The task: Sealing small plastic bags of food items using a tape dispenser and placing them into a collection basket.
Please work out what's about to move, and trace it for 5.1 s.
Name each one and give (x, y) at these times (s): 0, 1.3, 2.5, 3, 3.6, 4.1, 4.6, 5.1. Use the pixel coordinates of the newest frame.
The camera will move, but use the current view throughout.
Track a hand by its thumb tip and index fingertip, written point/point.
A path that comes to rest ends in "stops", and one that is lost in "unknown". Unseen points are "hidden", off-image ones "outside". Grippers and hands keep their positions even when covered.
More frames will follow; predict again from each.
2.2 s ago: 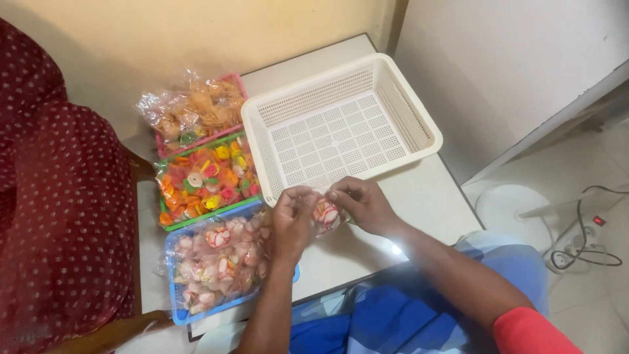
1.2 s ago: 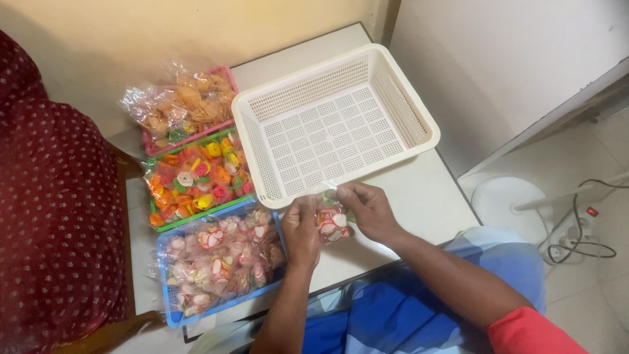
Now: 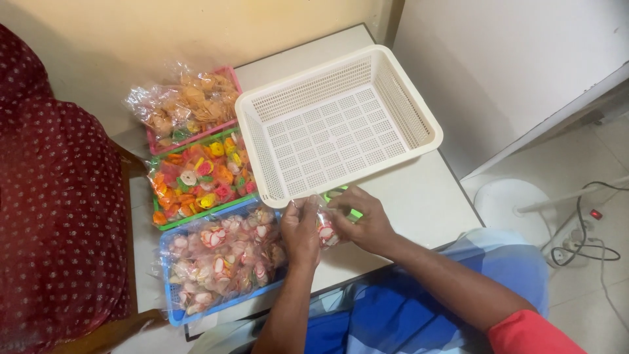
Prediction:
small clear bag of red-and-white snacks: (326, 229) (341, 226) (339, 230) (339, 228) (340, 223) (339, 223) (337, 227) (338, 223)
left hand: (320, 194)/(322, 202) (331, 207)/(328, 201) (325, 204)/(329, 203) (326, 209)/(328, 201) (334, 206)/(332, 204) (332, 207)/(330, 205) (330, 209)/(327, 203) (343, 216)/(341, 207)
right hand: (333, 214)/(328, 206) (336, 195)/(338, 199) (329, 213)/(326, 204) (334, 203)/(328, 200) (338, 201)/(330, 203) (338, 202)/(329, 201) (329, 220)/(322, 212) (336, 204)/(334, 200)

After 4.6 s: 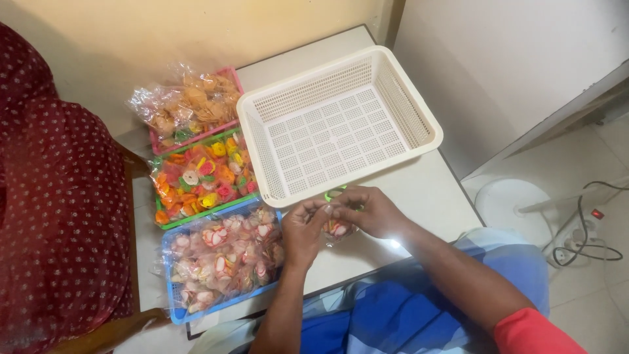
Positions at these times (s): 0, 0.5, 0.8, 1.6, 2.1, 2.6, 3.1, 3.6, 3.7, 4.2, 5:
small clear bag of red-and-white snacks: (337, 226) (338, 221) (335, 222) (330, 216) (329, 207) (322, 205) stops
left hand: (331, 208)/(328, 202) (343, 215)/(342, 206) (340, 215)/(337, 198) (326, 206)/(329, 195) (330, 203)/(331, 190) (323, 205)/(317, 191) (317, 200)/(312, 189) (320, 201)/(313, 189) stops
right hand: (330, 219)/(323, 211) (336, 203)/(334, 199) (341, 212)/(336, 211) (342, 201)/(333, 202) (331, 205)/(333, 208) (362, 179)/(359, 178) (381, 202)/(375, 196) (371, 210)/(368, 204) (371, 208)/(369, 204) (385, 206)/(384, 211) (379, 217)/(378, 224)

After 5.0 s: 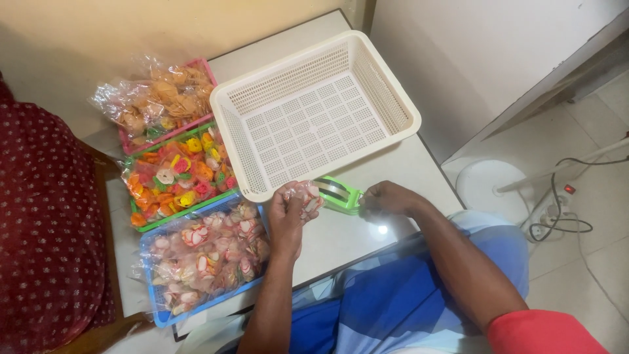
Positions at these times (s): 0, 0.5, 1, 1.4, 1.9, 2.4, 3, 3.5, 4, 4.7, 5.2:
small clear bag of red-and-white snacks: (306, 198) (306, 198) (305, 197) (309, 194) (315, 195) (319, 198) (317, 198) (315, 197) (333, 183) (365, 118) hidden
left hand: (302, 195)/(297, 183) (303, 194)/(298, 182) (302, 193)/(295, 179) (308, 196)/(300, 185) (315, 201)/(305, 185) (317, 209)/(315, 189) (320, 203)/(313, 187) (309, 197)/(307, 187) (331, 196)/(317, 170) (369, 123)/(362, 120) (386, 127)/(380, 126)
right hand: (362, 205)/(362, 212) (360, 204)/(363, 212) (364, 209)/(368, 217) (335, 205)/(332, 209) (328, 200)/(322, 202) (325, 198)/(324, 204) (322, 199)/(329, 206) (319, 208)/(327, 206) (330, 207)/(320, 171) (371, 128)/(362, 115) (381, 135)/(381, 132)

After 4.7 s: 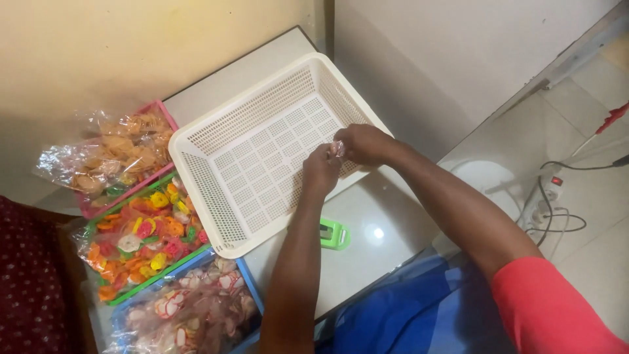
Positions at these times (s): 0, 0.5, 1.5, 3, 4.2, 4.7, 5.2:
small clear bag of red-and-white snacks: (336, 149) hidden hidden (352, 173) stops
small clear bag of red, white and yellow snacks: hidden hidden hidden (227, 279) (273, 284) (291, 286) (291, 273)
left hand: (342, 153)/(335, 149) (359, 158)/(354, 154) (315, 194)/(317, 175) (215, 280)/(218, 276) (254, 294)/(260, 289) (281, 288)/(289, 283) (284, 286)/(291, 278)
right hand: (345, 157)/(333, 143) (356, 162)/(357, 158) (342, 167)/(334, 158) (234, 275)/(227, 266) (288, 282)/(290, 284) (306, 287)/(301, 280) (300, 274)/(308, 275)

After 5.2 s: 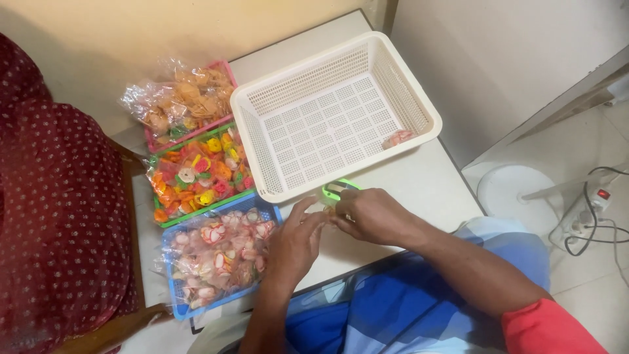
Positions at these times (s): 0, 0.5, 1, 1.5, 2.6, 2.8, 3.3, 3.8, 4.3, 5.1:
small clear bag of red, white and yellow snacks: (328, 215) (327, 219) (324, 218) (332, 225) (328, 219) (333, 219) (327, 221) (323, 227) (321, 229) (333, 225)
left hand: (321, 225)/(328, 219) (316, 231)/(317, 226) (343, 243)/(318, 197) (347, 241)/(341, 213) (329, 214)/(328, 200) (325, 204)/(325, 194) (310, 195)/(318, 194) (312, 195)/(312, 195) (309, 197)/(311, 197) (321, 202)/(317, 202)
right hand: (336, 217)/(343, 220) (345, 219)/(343, 222) (333, 222)/(337, 223) (339, 207)/(344, 202) (323, 203)/(322, 200) (324, 198)/(325, 199) (328, 208)/(327, 203) (326, 213)/(325, 206) (320, 219)/(316, 217) (326, 198)/(326, 197)

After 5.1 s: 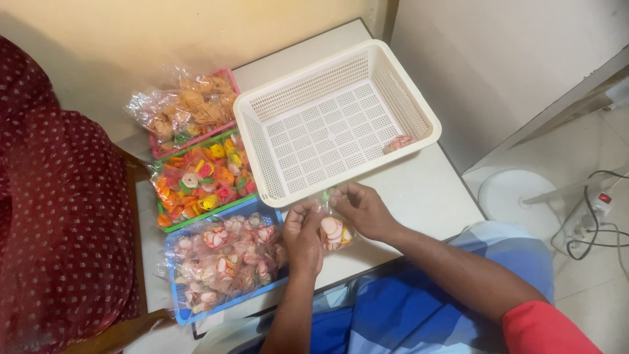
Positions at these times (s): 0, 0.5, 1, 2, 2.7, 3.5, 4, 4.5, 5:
small clear bag of red, white and yellow snacks: (334, 229) (340, 227) (339, 230) (333, 232) (334, 235) (333, 234) (336, 230) (330, 229) (322, 221)
left hand: (323, 206)/(319, 206) (327, 211)/(328, 215) (328, 208)/(327, 201) (322, 209)/(321, 202) (319, 215)/(322, 207) (328, 215)/(321, 208) (338, 224)/(331, 206) (328, 221)/(328, 204) (321, 213)/(321, 201)
right hand: (327, 202)/(327, 201) (332, 196)/(334, 199) (327, 203)/(327, 203) (324, 212)/(321, 204) (334, 208)/(326, 209) (330, 224)/(323, 209) (335, 207)/(332, 205) (332, 220)/(326, 215) (332, 219)/(327, 214)

